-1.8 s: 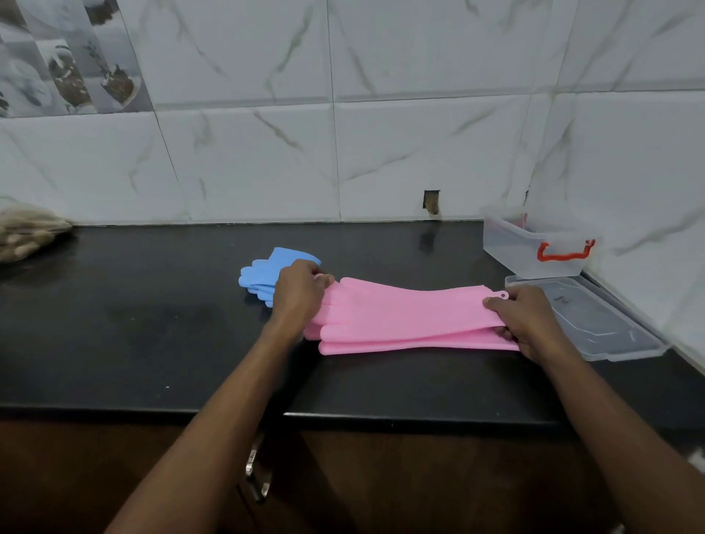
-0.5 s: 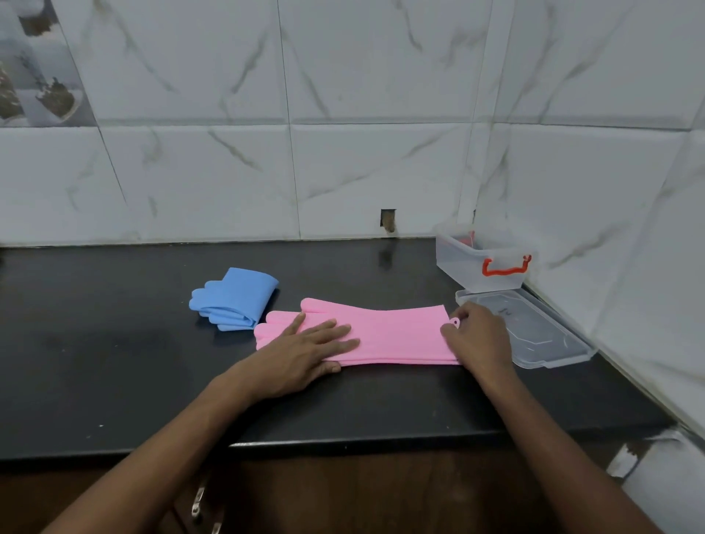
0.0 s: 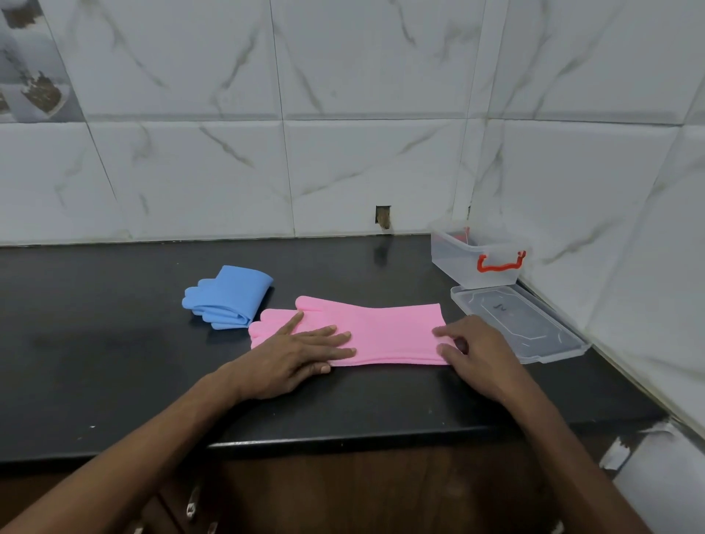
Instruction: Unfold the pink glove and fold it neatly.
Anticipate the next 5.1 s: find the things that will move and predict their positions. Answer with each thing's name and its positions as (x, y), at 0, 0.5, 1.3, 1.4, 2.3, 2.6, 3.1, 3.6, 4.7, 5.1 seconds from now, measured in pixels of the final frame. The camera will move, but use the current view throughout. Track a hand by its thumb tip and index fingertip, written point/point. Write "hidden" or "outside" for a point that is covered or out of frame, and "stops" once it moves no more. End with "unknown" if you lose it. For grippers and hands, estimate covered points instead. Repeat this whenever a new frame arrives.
pink rubber gloves: (359, 334) (358, 329) (349, 326) (347, 327) (338, 331) (339, 325) (331, 329) (332, 326) (321, 318) (335, 333)
left hand: (330, 363)/(356, 347) (330, 365)/(346, 343) (407, 368)/(412, 348) (410, 372)/(421, 345) (347, 318)/(348, 315) (334, 285)/(329, 292) (330, 323)/(339, 295) (316, 302)/(331, 293) (314, 297)/(305, 310) (346, 293)/(361, 300)
right hand: (440, 342)/(434, 328) (449, 345)/(448, 346) (429, 323)/(440, 329) (428, 337)/(439, 331) (361, 355)/(379, 313) (355, 360)/(362, 319) (369, 319)/(392, 330) (362, 340)/(380, 324) (336, 351)/(323, 322) (340, 347)/(322, 323)

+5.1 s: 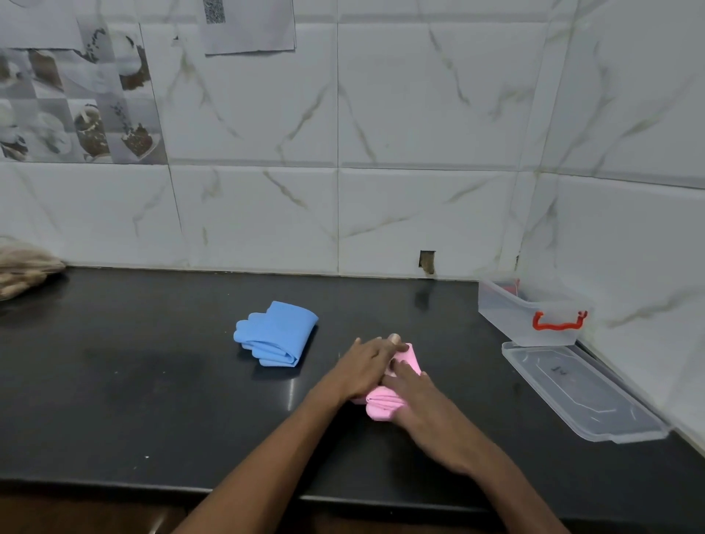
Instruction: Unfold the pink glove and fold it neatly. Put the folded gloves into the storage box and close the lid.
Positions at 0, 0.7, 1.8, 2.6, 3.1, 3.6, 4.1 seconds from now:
pink rubber gloves: (390, 385) (388, 352) (278, 317) (288, 319) (282, 318) (275, 316) (275, 316)
clear storage box with red latches: (531, 313) (531, 313) (531, 313) (531, 313) (518, 308) (454, 313) (403, 351)
left hand: (395, 340)/(409, 348) (381, 332)/(361, 339) (278, 306)/(259, 310) (290, 328)/(289, 302) unknown
right hand: (390, 400)/(372, 371) (389, 349)/(395, 335) (372, 360)/(382, 331) (503, 293)/(509, 310) (559, 300)/(560, 309) (512, 293)/(510, 303) (456, 322)/(449, 322)

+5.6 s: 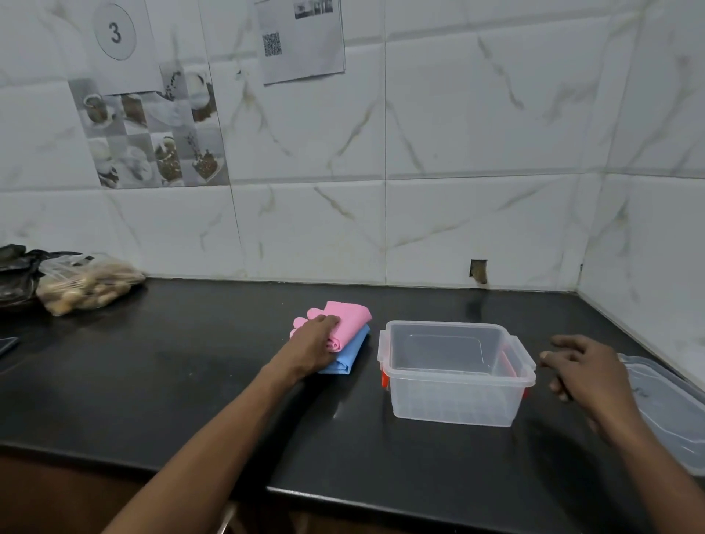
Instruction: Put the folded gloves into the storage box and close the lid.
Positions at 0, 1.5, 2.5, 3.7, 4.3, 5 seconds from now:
pink rubber gloves: (337, 325) (452, 362) (451, 394) (442, 385) (449, 396) (449, 396)
blue rubber gloves: (345, 357) (345, 357) (345, 357) (336, 337) (342, 301) (475, 288)
left hand: (329, 346)/(335, 321) (420, 338)/(421, 326) (447, 383)/(450, 369) (367, 350)/(343, 351) (323, 313)/(317, 311) (452, 314)/(431, 252)
right hand: (544, 357)/(551, 341) (463, 356)/(466, 344) (467, 389)/(457, 376) (463, 370)/(456, 369) (443, 346)/(460, 349) (463, 283)/(461, 278)

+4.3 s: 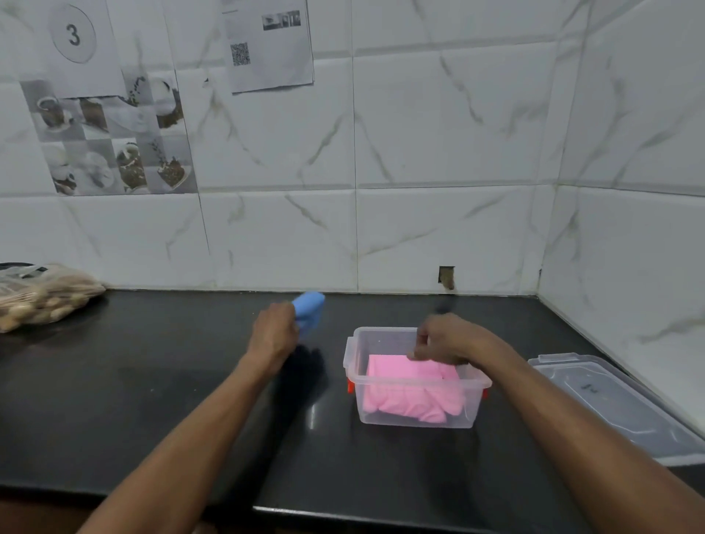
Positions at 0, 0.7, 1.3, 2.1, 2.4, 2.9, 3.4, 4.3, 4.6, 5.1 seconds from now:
blue rubber gloves: (306, 309) (425, 294) (423, 350) (419, 368) (414, 374) (420, 372) (427, 366) stops
clear plastic lid: (615, 405) (615, 405) (615, 405) (615, 405) (615, 405) (615, 405) (615, 405) (632, 404) (633, 383) (539, 286)
left hand: (292, 322)/(287, 320) (415, 320)/(396, 259) (389, 341)/(388, 349) (403, 350)/(403, 341) (399, 349)/(391, 358) (384, 360)/(389, 351) (385, 337)/(389, 343) (498, 371)/(491, 375) (482, 344)/(495, 331) (442, 275)/(444, 257)
right hand: (409, 352)/(426, 354) (427, 289)/(425, 284) (431, 339)/(442, 338) (436, 359)/(428, 350) (430, 359)/(422, 357) (426, 359)/(413, 342) (438, 345)/(424, 325) (582, 419)/(598, 430) (586, 394)/(595, 405) (567, 321)/(577, 327)

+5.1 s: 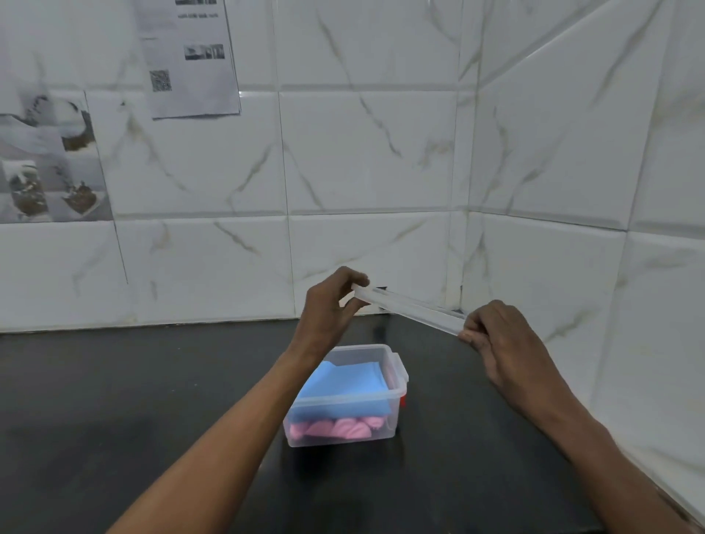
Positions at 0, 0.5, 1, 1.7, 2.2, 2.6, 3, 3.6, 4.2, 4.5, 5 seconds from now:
clear plastic lid: (411, 309) (391, 300) (335, 367) (334, 369) (334, 371) (333, 371) (336, 370) (333, 368) (332, 369) (328, 373) (328, 367)
left hand: (362, 298)/(363, 281) (332, 304)/(328, 285) (281, 344)/(276, 346) (277, 358)/(279, 364) (286, 351)/(293, 340) (374, 384)/(362, 343) (376, 400)/(374, 344) (384, 403)/(394, 343) (389, 407)/(389, 334) (296, 352)/(283, 341) (290, 370)/(291, 381)
right hand: (465, 334)/(473, 339) (454, 307)/(458, 293) (394, 344)/(399, 352) (392, 350)/(388, 343) (387, 349)/(382, 338) (384, 346)/(382, 333) (388, 356)/(384, 384) (394, 353)/(401, 361) (394, 361)/(396, 357) (369, 343)/(375, 318) (274, 402)/(284, 348)

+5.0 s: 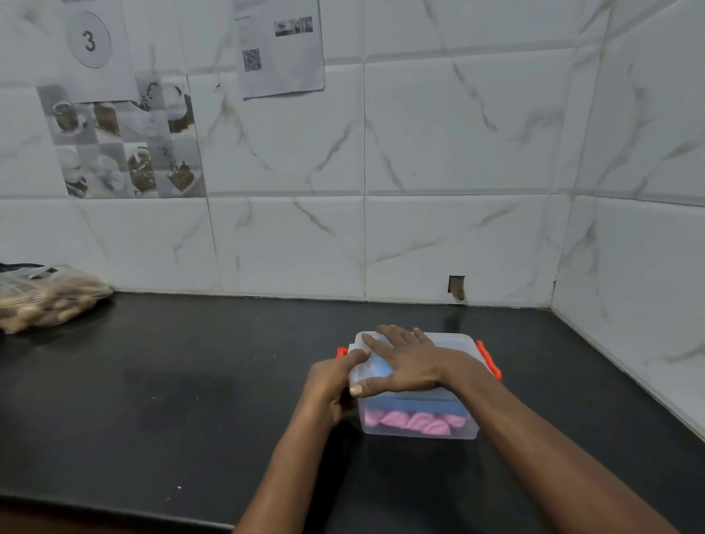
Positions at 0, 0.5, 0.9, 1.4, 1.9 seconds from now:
pink rubber gloves: (414, 422) (414, 422) (414, 422) (419, 420) (409, 367)
blue rubber gloves: (412, 397) (412, 397) (412, 397) (419, 390) (417, 334)
clear storage box with red latches: (419, 396) (419, 396) (419, 396) (418, 394) (408, 348)
clear plastic lid: (421, 360) (419, 362) (419, 361) (416, 363) (408, 323)
left hand: (370, 356)/(369, 366) (364, 360)/(368, 349) (362, 350)/(364, 347) (390, 396)/(391, 358) (375, 356)/(385, 324)
right hand: (356, 387)/(363, 332) (357, 383)/(362, 333) (357, 383)/(363, 333) (456, 382)/(450, 348) (464, 354)/(437, 320)

